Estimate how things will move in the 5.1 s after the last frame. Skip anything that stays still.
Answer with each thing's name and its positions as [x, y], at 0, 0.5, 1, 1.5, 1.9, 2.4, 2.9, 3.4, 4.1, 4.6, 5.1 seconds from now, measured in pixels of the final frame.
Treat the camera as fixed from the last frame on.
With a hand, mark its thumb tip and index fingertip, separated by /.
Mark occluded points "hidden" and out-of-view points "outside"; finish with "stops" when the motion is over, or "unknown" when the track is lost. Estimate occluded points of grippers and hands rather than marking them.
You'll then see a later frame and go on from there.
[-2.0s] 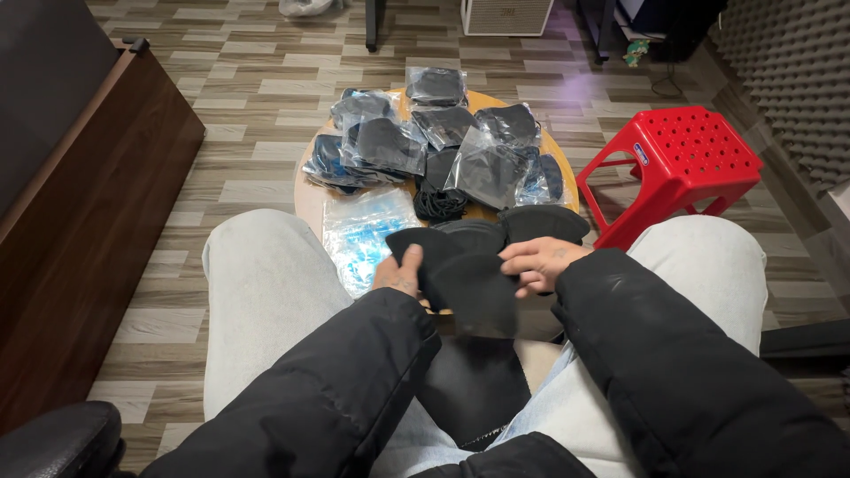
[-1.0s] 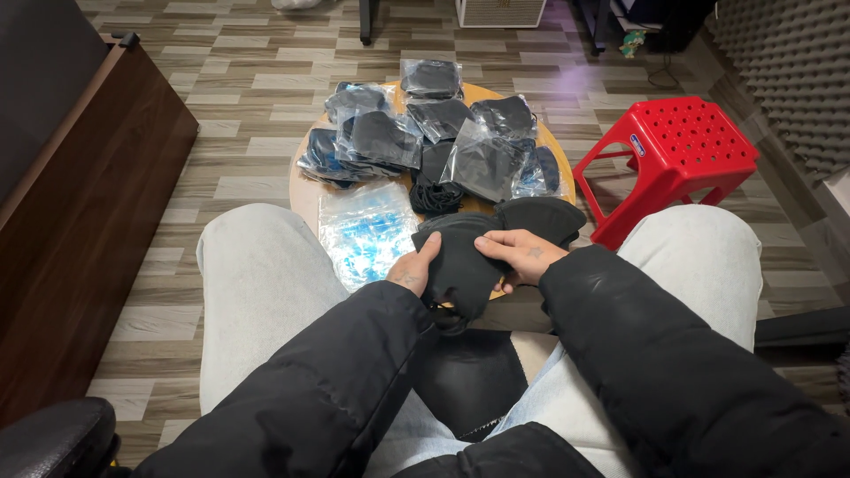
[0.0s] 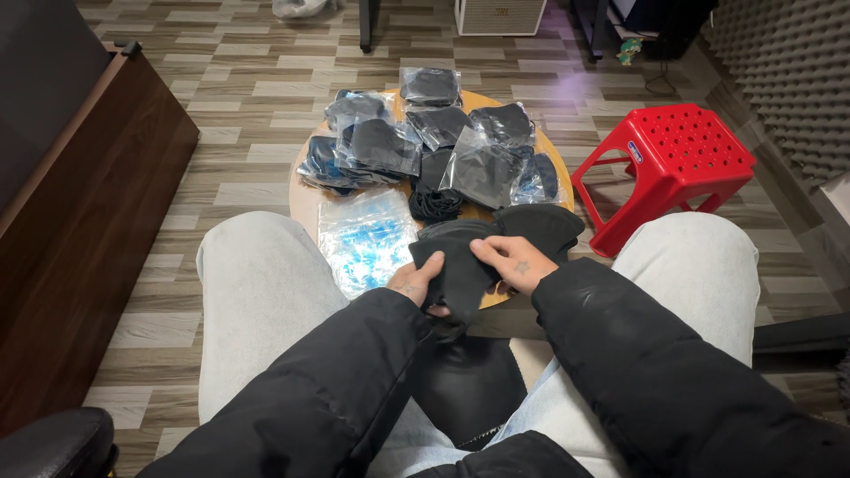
stack of black face masks: [454, 275] [444, 266] [443, 268] [441, 268] [436, 267] [423, 255] [447, 262] [451, 267] [459, 269] stops
black face mask: hidden [538, 232] [538, 232] [537, 234] [525, 224] [471, 265] [459, 265] [456, 268] hidden hidden hidden
left hand: [443, 251]/[437, 265] [427, 251]/[415, 259] [429, 249]/[418, 258] [425, 250]/[416, 259] [414, 252]/[403, 262] [408, 236]/[400, 248] [432, 241]/[434, 242] [434, 228]/[426, 246] [415, 217]/[434, 215] stops
right hand: [475, 245]/[477, 264] [524, 264]/[542, 242] [531, 258]/[549, 248] [549, 238]/[558, 239] [552, 218]/[558, 206] [502, 237]/[496, 224] [490, 242]/[490, 245] [484, 243]/[484, 245] [473, 242]/[465, 253] [475, 237]/[465, 250] [473, 241]/[469, 257]

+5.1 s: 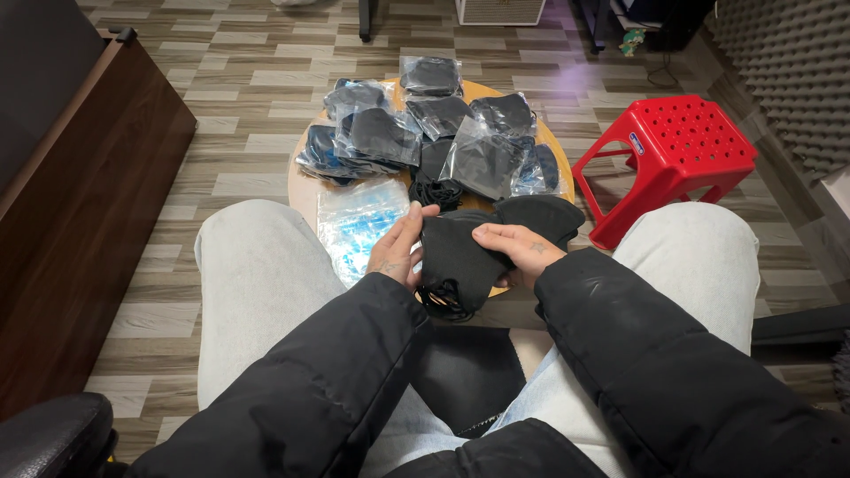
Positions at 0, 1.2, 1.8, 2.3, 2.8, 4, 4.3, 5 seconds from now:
stack of black face masks: [461, 260] [443, 264] [442, 264] [422, 248] [448, 261] [464, 258] [464, 258] [438, 251]
black face mask: hidden [535, 221] [528, 224] [465, 256] [456, 262] hidden hidden hidden
left hand: [417, 205]/[438, 208] [430, 249]/[421, 250] [431, 246]/[421, 249] [412, 237]/[399, 240] [445, 235]/[439, 240] [420, 206]/[440, 202] [416, 204]/[438, 203] [410, 240]/[401, 250]
right hand: [474, 231]/[469, 247] [529, 242]/[540, 232] [547, 221]/[553, 220] [497, 240]/[494, 227] [478, 253]/[487, 248] [479, 229]/[470, 239] [480, 227]/[469, 235] [524, 242]/[529, 229]

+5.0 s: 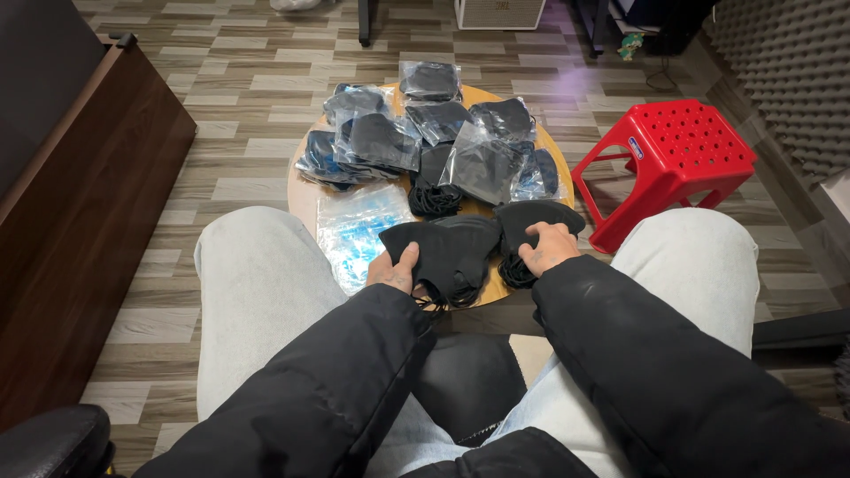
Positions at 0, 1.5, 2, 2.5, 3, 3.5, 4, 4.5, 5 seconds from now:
stack of black face masks: [438, 258] [438, 257] [436, 256] [445, 257] [456, 267] [464, 264] [468, 266] [462, 265] [436, 259]
black face mask: [537, 227] [538, 219] [523, 206] [463, 273] [459, 268] hidden hidden hidden hidden
left hand: [411, 247]/[402, 256] [422, 240]/[408, 245] [413, 239]/[403, 247] [433, 253]/[431, 248] [445, 221]/[439, 235] [430, 212]/[439, 206] [419, 214]/[442, 212] [460, 248]/[451, 252] [425, 247]/[412, 252]
right hand: [525, 247]/[529, 234] [544, 242]/[552, 239] [552, 209]/[556, 195] [484, 252]/[488, 245] [481, 245]/[490, 245] [478, 233]/[474, 244] [474, 228]/[466, 240] [475, 222]/[477, 242] [530, 244]/[541, 226]

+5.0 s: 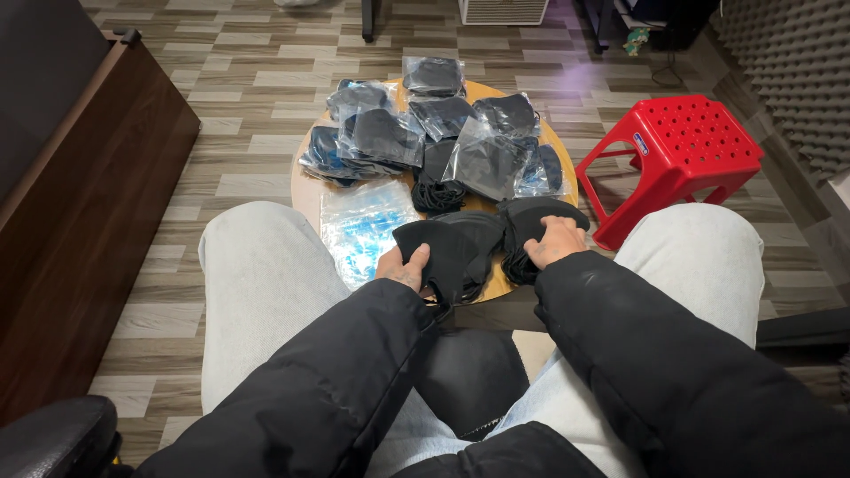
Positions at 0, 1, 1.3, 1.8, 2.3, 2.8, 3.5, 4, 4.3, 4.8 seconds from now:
stack of black face masks: [438, 256] [440, 259] [443, 258] [443, 255] [455, 259] [461, 262] [464, 259] [467, 261] [462, 259] [448, 254]
black face mask: [541, 223] [538, 223] [532, 224] [464, 264] [464, 263] hidden hidden hidden hidden hidden
left hand: [428, 244]/[415, 249] [433, 246]/[419, 250] [427, 244]/[416, 248] [431, 240]/[419, 243] [448, 238]/[444, 242] [451, 226]/[443, 236] [427, 208]/[451, 203] [442, 216]/[453, 221] [454, 252]/[443, 255] [439, 242]/[417, 245]
right hand: [533, 241]/[544, 224] [549, 241]/[554, 237] [560, 223]/[563, 213] [490, 248]/[486, 235] [484, 243]/[491, 240] [483, 229]/[480, 247] [483, 223]/[474, 242] [488, 219]/[483, 238] [493, 218]/[494, 240] [536, 249]/[540, 232]

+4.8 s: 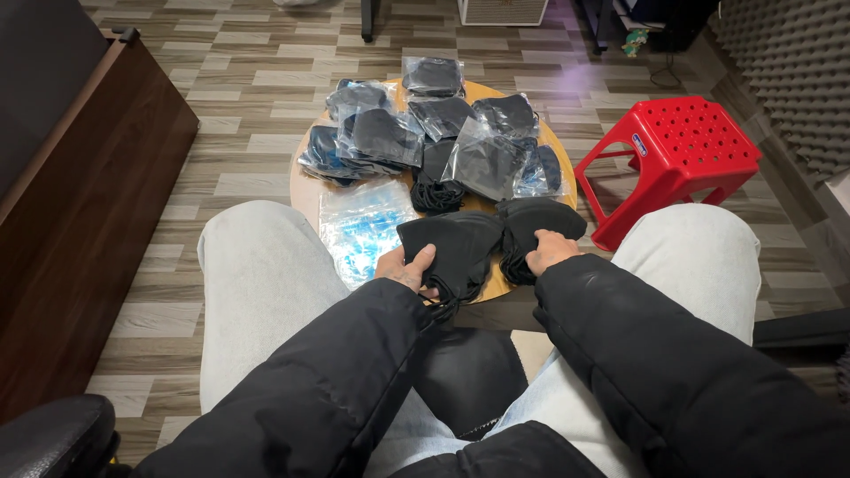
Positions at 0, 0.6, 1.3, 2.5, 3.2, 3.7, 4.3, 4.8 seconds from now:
stack of black face masks: [446, 255] [445, 257] [430, 246] [456, 263] [465, 260] [467, 269] [477, 245] [491, 236]
black face mask: [541, 223] [536, 223] [506, 234] [466, 265] hidden hidden hidden hidden
left hand: [438, 244]/[416, 246] [440, 243]/[418, 245] [409, 235]/[391, 241] [448, 223]/[434, 248] [422, 211]/[449, 206] [435, 223]/[442, 218] [449, 251]/[438, 246] [407, 270]/[378, 254]
right hand: [535, 251]/[538, 233] [540, 245]/[538, 241] [532, 228]/[533, 213] [487, 243]/[490, 231] [481, 226]/[473, 243] [476, 231]/[476, 251] [479, 230]/[489, 230] [498, 221]/[506, 220]

